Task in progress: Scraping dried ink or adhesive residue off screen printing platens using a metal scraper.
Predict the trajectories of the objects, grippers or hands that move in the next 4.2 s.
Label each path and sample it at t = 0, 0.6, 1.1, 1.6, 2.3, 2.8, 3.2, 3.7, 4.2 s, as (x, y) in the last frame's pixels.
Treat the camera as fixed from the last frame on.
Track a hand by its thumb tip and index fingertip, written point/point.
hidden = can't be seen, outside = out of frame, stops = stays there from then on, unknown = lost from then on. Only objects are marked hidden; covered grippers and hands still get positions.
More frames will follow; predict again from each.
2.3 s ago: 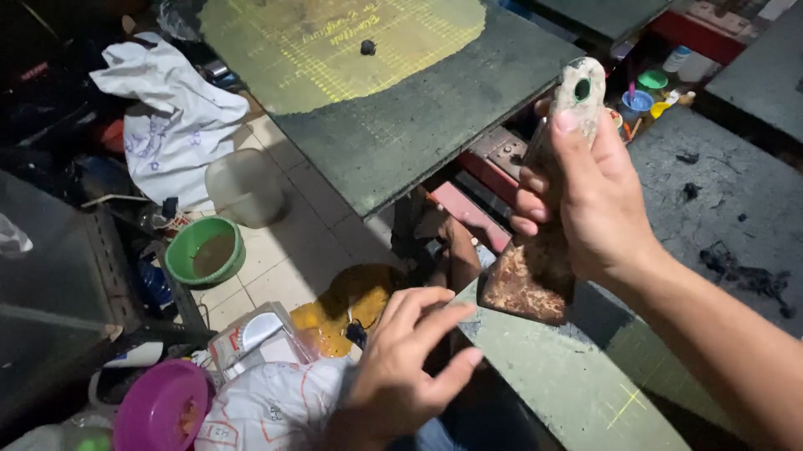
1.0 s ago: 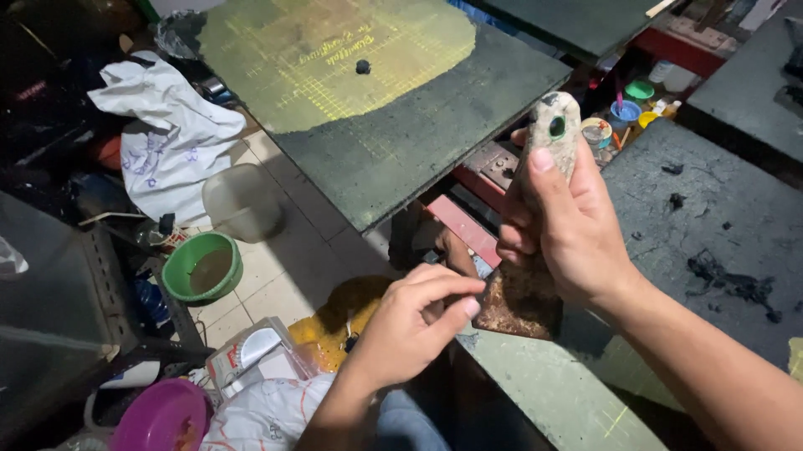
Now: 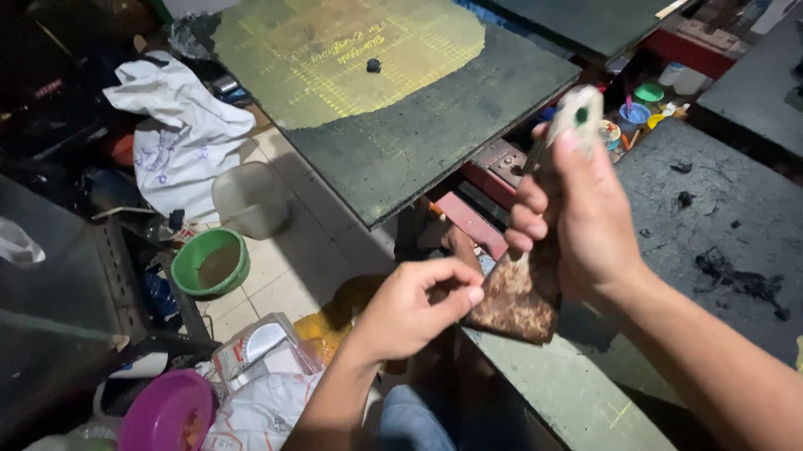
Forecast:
rusty metal scraper with speckled white and green handle: (542, 219) (539, 222) (532, 224) (534, 220) (532, 221) (524, 222) (517, 223) (517, 227) (528, 220)
left hand: (479, 291)/(481, 291) (482, 300)/(477, 305) (477, 307)/(473, 309) (480, 296)/(474, 300) (471, 299)/(467, 303) (466, 301)/(462, 306) (463, 301)/(456, 307) (462, 305)/(458, 312) (472, 301)/(462, 309)
right hand: (557, 136)/(537, 140) (535, 151)/(542, 168) (518, 169)/(528, 172) (530, 149)/(530, 156) (526, 153)/(522, 154) (516, 158)/(513, 133) (512, 154)/(510, 155) (508, 163)/(503, 149) (518, 152)/(514, 157)

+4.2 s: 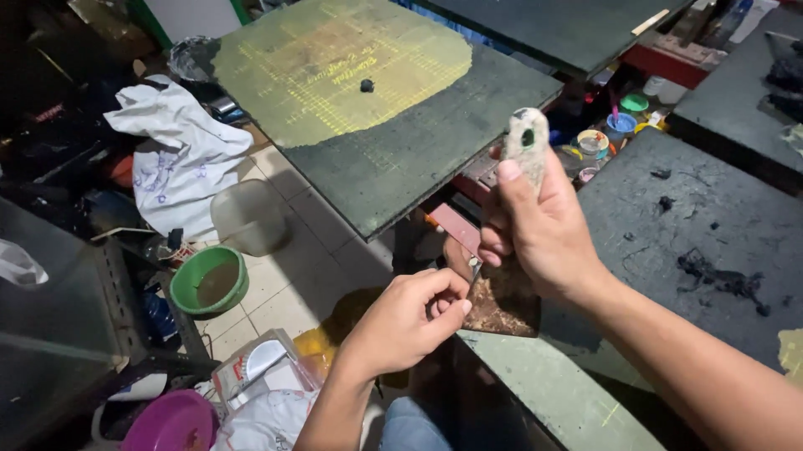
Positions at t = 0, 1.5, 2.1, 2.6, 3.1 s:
rusty metal scraper with speckled white and green handle: (513, 227) (508, 228) (493, 236) (492, 238) (609, 172)
left hand: (466, 305)/(457, 313) (460, 304)/(452, 313) (448, 312)/(441, 322) (445, 312)/(440, 320) (435, 343)/(423, 373)
right hand: (501, 164)/(498, 169) (494, 162)/(502, 173) (472, 178)/(477, 171) (477, 174)/(481, 172) (686, 77)/(614, 68)

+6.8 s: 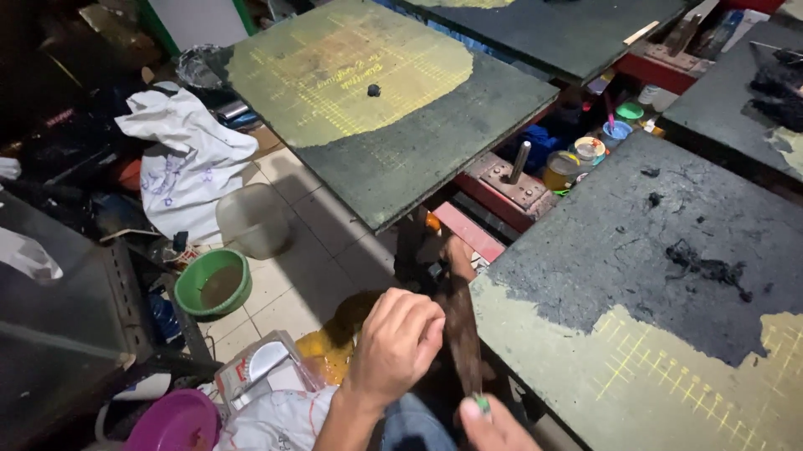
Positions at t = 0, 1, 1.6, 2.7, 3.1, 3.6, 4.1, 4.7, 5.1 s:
rusty metal scraper with speckled white and green handle: hidden (596, 248) (595, 250) (602, 198) (525, 246) (516, 246) (566, 242) (591, 217) (567, 284)
left hand: (439, 317)/(436, 321) (496, 293)/(523, 253) (455, 274)/(477, 260) (461, 311)/(466, 308) (457, 307)/(458, 308) (484, 290)/(482, 287) (485, 306)/(494, 298) (455, 300)/(461, 293) (461, 310)/(460, 293)

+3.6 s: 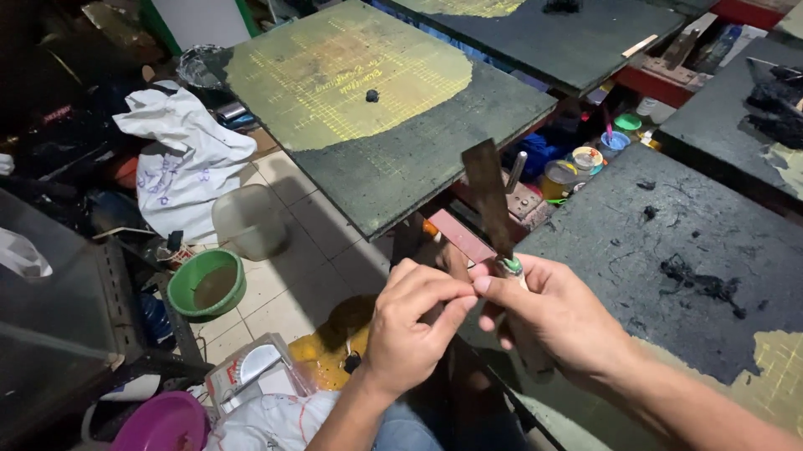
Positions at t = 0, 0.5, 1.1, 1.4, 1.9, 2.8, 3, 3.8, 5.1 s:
rusty metal scraper with speckled white and green handle: (508, 257) (559, 254) (585, 230) (560, 297) (543, 420) (482, 408) (479, 414) hidden (539, 364)
left hand: (475, 300)/(474, 297) (476, 316)/(486, 309) (446, 310)/(453, 302) (452, 320)/(453, 303) (429, 315)/(440, 311) (429, 310)/(435, 315) (432, 312)/(430, 319) (428, 306)/(425, 313) (491, 341)/(522, 301)
right hand: (479, 279)/(476, 286) (536, 280)/(531, 279) (579, 256)/(606, 237) (581, 336)/(550, 258) (534, 448)/(537, 401) (485, 422)/(466, 380) (480, 436)/(464, 389) unknown

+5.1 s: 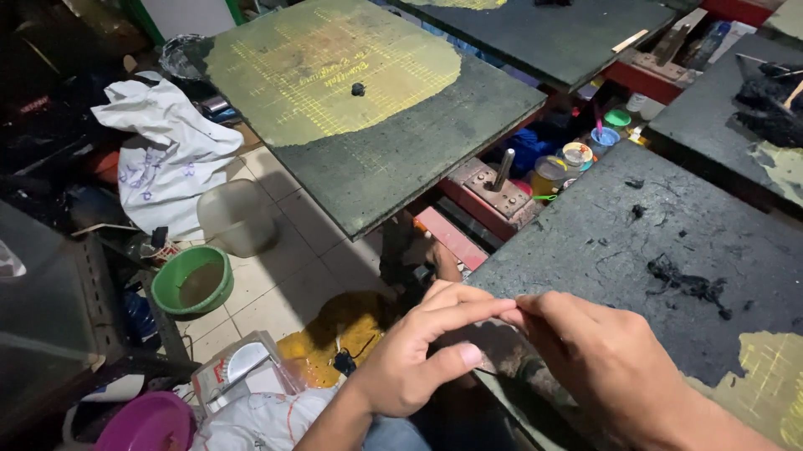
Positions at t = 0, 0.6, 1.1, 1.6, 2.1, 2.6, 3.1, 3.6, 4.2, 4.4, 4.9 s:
rusty metal scraper with speckled white and green handle: (527, 372) (527, 372) (527, 372) (594, 428) (677, 421) (697, 399) (698, 405) (768, 447) outside outside (710, 438)
left hand: (479, 348)/(511, 305) (444, 313)/(466, 296) (464, 320)/(465, 285) (479, 320)/(490, 299) (555, 378)/(566, 334) (569, 383)/(583, 344) (568, 383)/(586, 346) (567, 381)/(579, 324) (581, 383)/(579, 327) (584, 401)/(581, 335) (599, 422)/(589, 336)
right hand: (521, 325)/(525, 320) (625, 240)/(621, 235) (549, 333)/(542, 310) outside/(578, 404) outside/(653, 385) (689, 442)/(659, 370) outside/(652, 372) outside/(764, 429) outside/(640, 440) outside/(646, 420) outside/(662, 409)

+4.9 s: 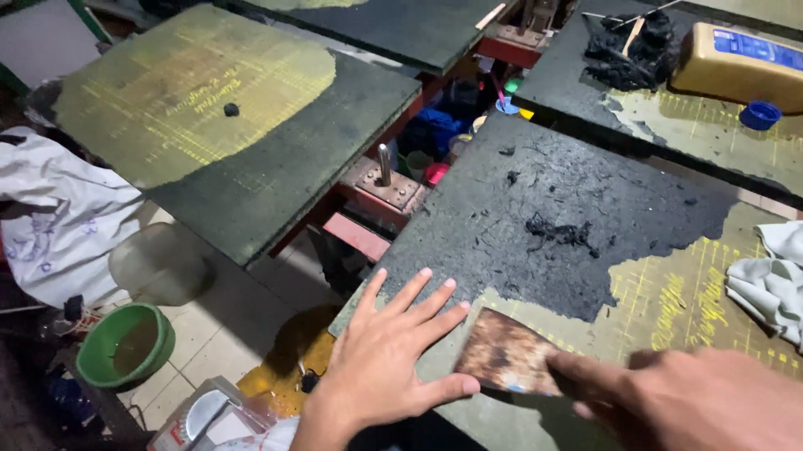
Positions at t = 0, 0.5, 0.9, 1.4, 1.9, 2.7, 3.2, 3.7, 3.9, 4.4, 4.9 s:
rusty metal scraper with speckled white and green handle: (565, 373) (551, 361) (546, 357) (553, 363) (550, 361) (570, 372) (564, 367) (557, 355) (557, 357) (579, 343) (595, 307)
left hand: (476, 387)/(472, 306) (475, 379)/(460, 296) (476, 378)/(461, 299) (473, 389)/(444, 286) (473, 375)/(443, 289) (348, 297)/(364, 272) (371, 291)/(377, 258) (466, 353)/(462, 342) (464, 345)/(458, 345) (459, 341)/(462, 289) (475, 361)/(469, 289)
right hand: (574, 406)/(549, 353) (573, 390)/(538, 337) (556, 379)/(537, 338) (565, 396)/(541, 340) (564, 387)/(537, 346) (588, 411)/(557, 338) (575, 399)/(549, 332) (566, 394)/(546, 341) (571, 399)/(545, 343) (603, 372)/(571, 315) (589, 339)/(586, 291)

